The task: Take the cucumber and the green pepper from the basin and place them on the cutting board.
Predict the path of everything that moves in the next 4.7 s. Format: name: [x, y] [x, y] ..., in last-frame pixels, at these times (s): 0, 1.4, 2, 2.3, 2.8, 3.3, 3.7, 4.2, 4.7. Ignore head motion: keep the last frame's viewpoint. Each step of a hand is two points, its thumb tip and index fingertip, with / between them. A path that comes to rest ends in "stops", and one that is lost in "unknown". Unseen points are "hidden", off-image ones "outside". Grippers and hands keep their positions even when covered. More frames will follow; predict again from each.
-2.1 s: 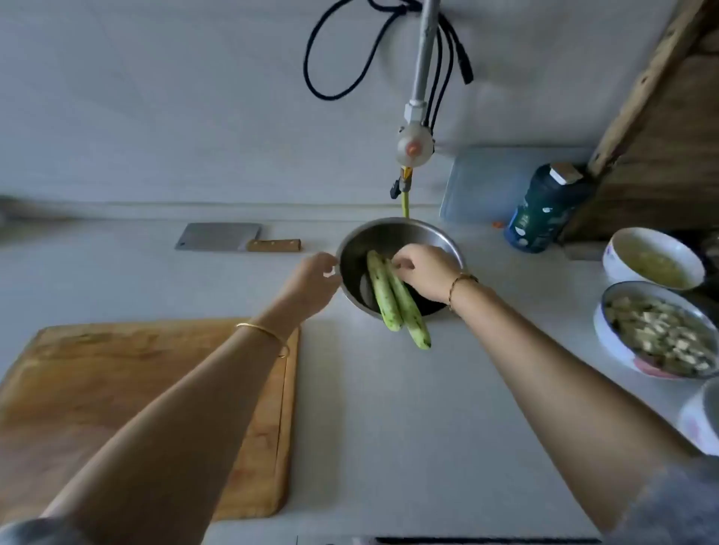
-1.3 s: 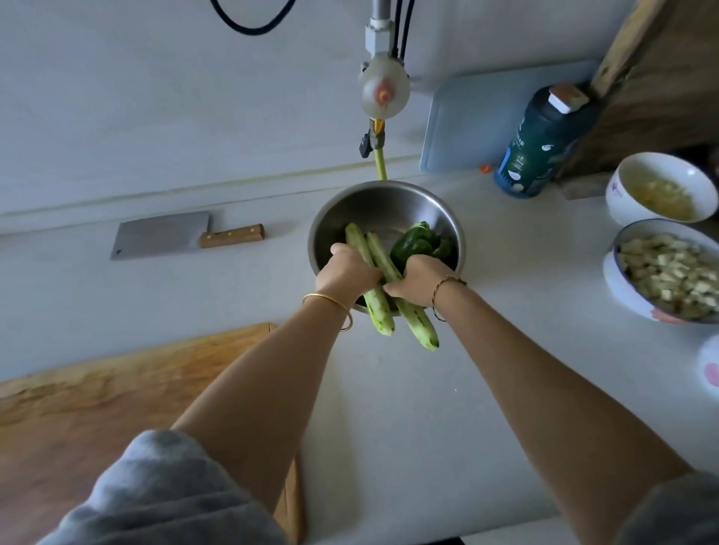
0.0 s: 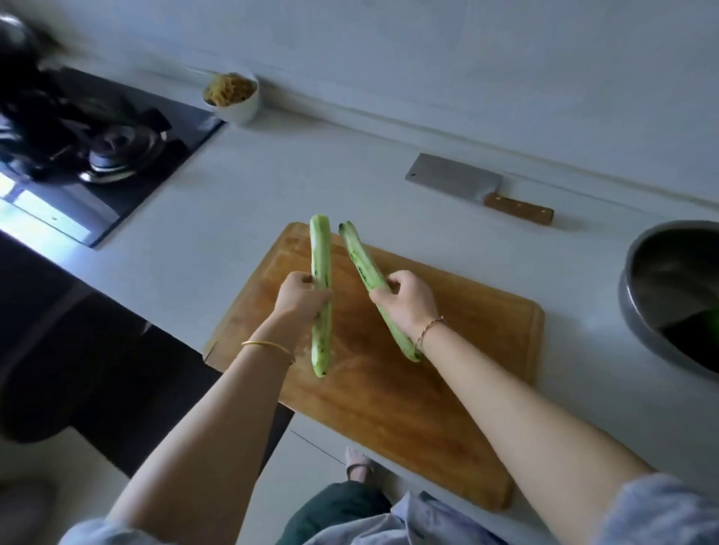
peeled pale green cucumber: [321, 294] [299, 285] stops
peeled cucumber with dark streaks: [379, 291] [348, 288] stops
green bell pepper: [705, 331] [705, 331] [688, 302] [575, 263] [468, 336] [481, 319] [483, 329] [477, 314] [479, 315]
left hand: [331, 291]/[321, 285] [619, 325]/[623, 309] [635, 308]/[631, 291] [524, 276]/[523, 254] [437, 285]/[435, 281] [467, 292]/[458, 287] [463, 300]/[468, 283] [446, 283]/[454, 267] [449, 268]/[454, 253]
right hand: [370, 289]/[383, 281] [699, 329]/[691, 323] outside [627, 285]/[639, 273] [485, 301]/[486, 313] [502, 288]/[493, 305] [513, 291]/[508, 314] [493, 282]/[516, 296] [503, 257]/[528, 281]

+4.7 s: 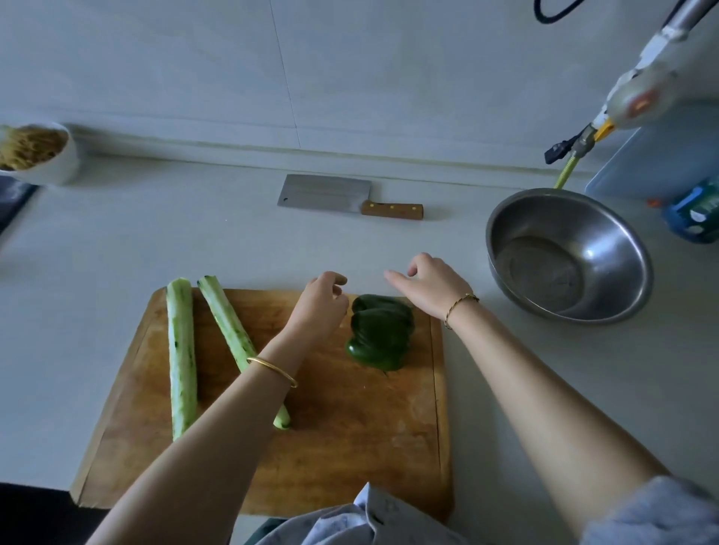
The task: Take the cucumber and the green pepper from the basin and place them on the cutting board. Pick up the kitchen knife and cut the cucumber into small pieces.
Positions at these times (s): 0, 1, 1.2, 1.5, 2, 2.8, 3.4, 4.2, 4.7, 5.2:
peeled pale green cucumber: [182, 362] [182, 362] [182, 362] [180, 339] [202, 364] [224, 368] [213, 369] [197, 360] [197, 362] [189, 376]
peeled cucumber with dark streaks: [242, 347] [242, 347] [242, 347] [242, 347] [232, 342] [293, 364] [271, 360] [239, 399] stops
cleaver with wooden handle: [340, 197] [343, 199] [329, 198] [243, 244] [219, 269] [276, 297] [261, 305] [152, 347] [164, 350] [186, 359]
left hand: [341, 293]/[342, 275] [303, 279]/[305, 261] [278, 290]/[284, 268] [191, 343]/[177, 321] [194, 346]/[165, 330] [211, 357]/[193, 335] [203, 358]/[189, 335] [167, 381]/[163, 360] [169, 383]/[162, 367] [174, 352]/[153, 342]
right hand: [385, 270]/[414, 286] [385, 226]/[382, 209] [364, 223]/[368, 209] [264, 279]/[282, 287] [226, 351]/[253, 334] [295, 371]/[316, 363] [275, 362]/[306, 364] [170, 404]/[188, 408] [180, 398]/[195, 408] [202, 399]/[215, 414]

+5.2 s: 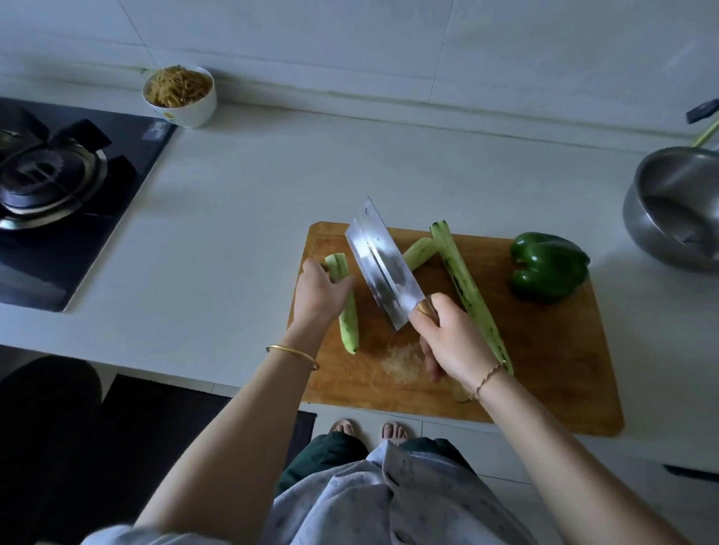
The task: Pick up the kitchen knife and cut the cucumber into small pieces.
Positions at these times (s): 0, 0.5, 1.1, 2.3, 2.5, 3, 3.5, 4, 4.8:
peeled pale green cucumber: [345, 303] [354, 295] [355, 291] [355, 291] [355, 292] [354, 291] [362, 297] [354, 302] [353, 305]
cleaver with wooden handle: [388, 273] [373, 259] [370, 262] [366, 269] [362, 272] [362, 275] [378, 282] [382, 264] [391, 256]
left hand: [352, 274]/[326, 267] [345, 273]/[330, 277] [346, 271]/[336, 277] [342, 272]/[335, 275] [342, 272]/[336, 277] [345, 273]/[335, 278] [357, 274]/[342, 277] [351, 278]/[322, 276] [353, 284]/[336, 283]
right hand: [410, 307]/[420, 322] [394, 296]/[396, 295] [388, 299]/[398, 300] [395, 293]/[402, 298] [385, 293]/[393, 298] [388, 320]/[398, 319] [400, 314]/[411, 321] [406, 301]/[419, 314] [410, 291]/[420, 304]

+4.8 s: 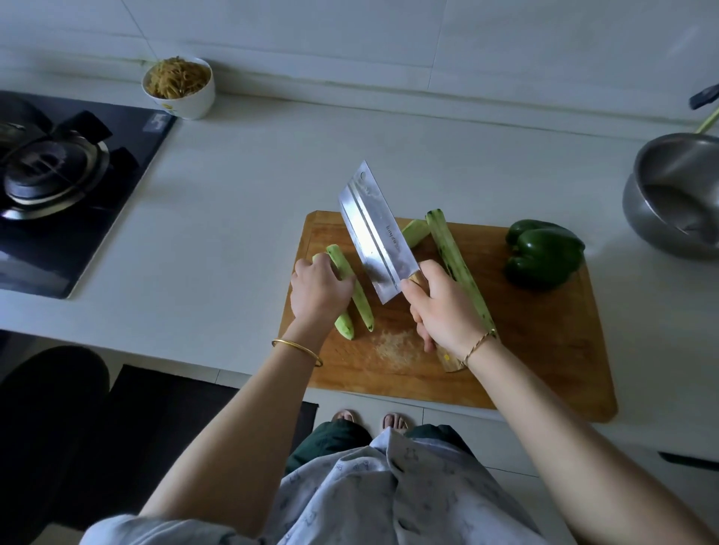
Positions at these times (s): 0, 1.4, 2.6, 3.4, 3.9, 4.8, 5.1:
peeled pale green cucumber: [348, 292] [331, 288] [356, 273] [334, 258] [332, 262] stops
cleaver with wooden handle: [383, 242] [417, 197] [394, 222] [364, 218] [374, 220] stops
short peeled cucumber half: [415, 233] [399, 244] [429, 245] stops
left hand: [348, 272]/[331, 271] [401, 259]/[378, 244] [360, 286]/[353, 250] [357, 262]/[343, 230] [366, 264]/[350, 233] stops
right hand: [402, 277]/[412, 290] [431, 238]/[435, 233] [412, 258]/[419, 262] [377, 258]/[388, 258] [388, 258]/[394, 256] stops

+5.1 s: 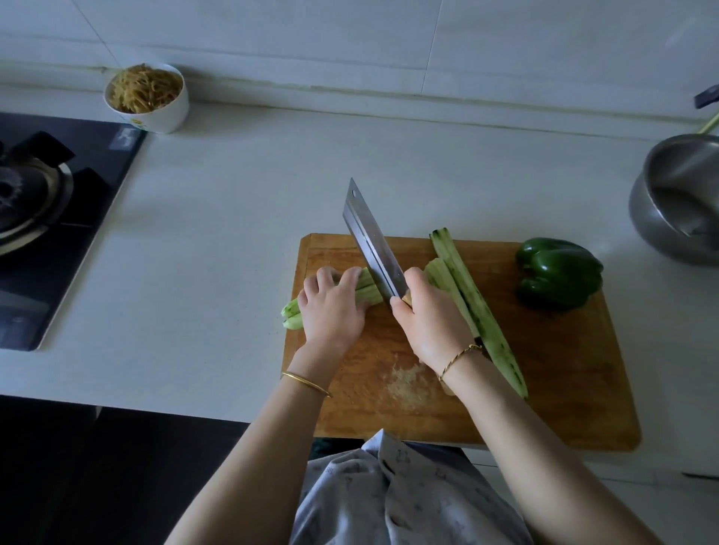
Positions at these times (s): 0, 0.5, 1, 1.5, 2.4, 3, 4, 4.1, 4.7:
cleaver with wooden handle: [376, 248] [373, 250] [379, 251] [370, 253] [374, 257] [373, 254] [370, 253] [369, 255] [363, 261]
left hand: [365, 292]/[355, 263] [362, 292]/[354, 263] [366, 291]/[354, 264] [363, 291]/[354, 265] [362, 295]/[348, 267] stops
right hand: [395, 292]/[406, 294] [392, 291]/[399, 291] [397, 293]/[406, 297] [392, 289]/[398, 292] [394, 294]/[402, 297] [388, 295]/[398, 300] [388, 296]/[398, 299] [388, 297]/[396, 297] [383, 298]/[389, 287]

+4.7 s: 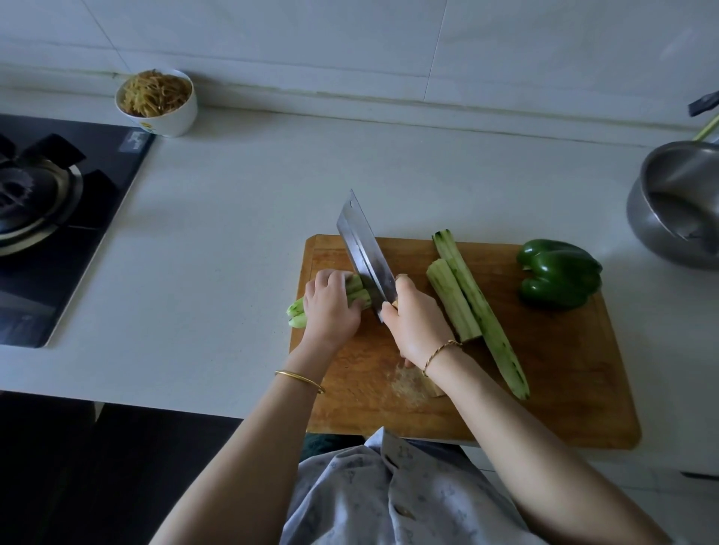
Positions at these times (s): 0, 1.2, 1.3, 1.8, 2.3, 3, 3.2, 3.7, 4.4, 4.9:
peeled pale green cucumber: [330, 300] [330, 300] [330, 300] [329, 300] [335, 298] [336, 298] [338, 299] stops
right hand: [387, 297]/[393, 287] [387, 299]/[396, 293] [386, 299]/[395, 295] [380, 304]/[387, 299] [395, 302]/[405, 311] [383, 303]/[386, 292] [384, 305]/[389, 310] [390, 302]/[396, 308] [387, 304]/[394, 310] [381, 302]/[385, 305]

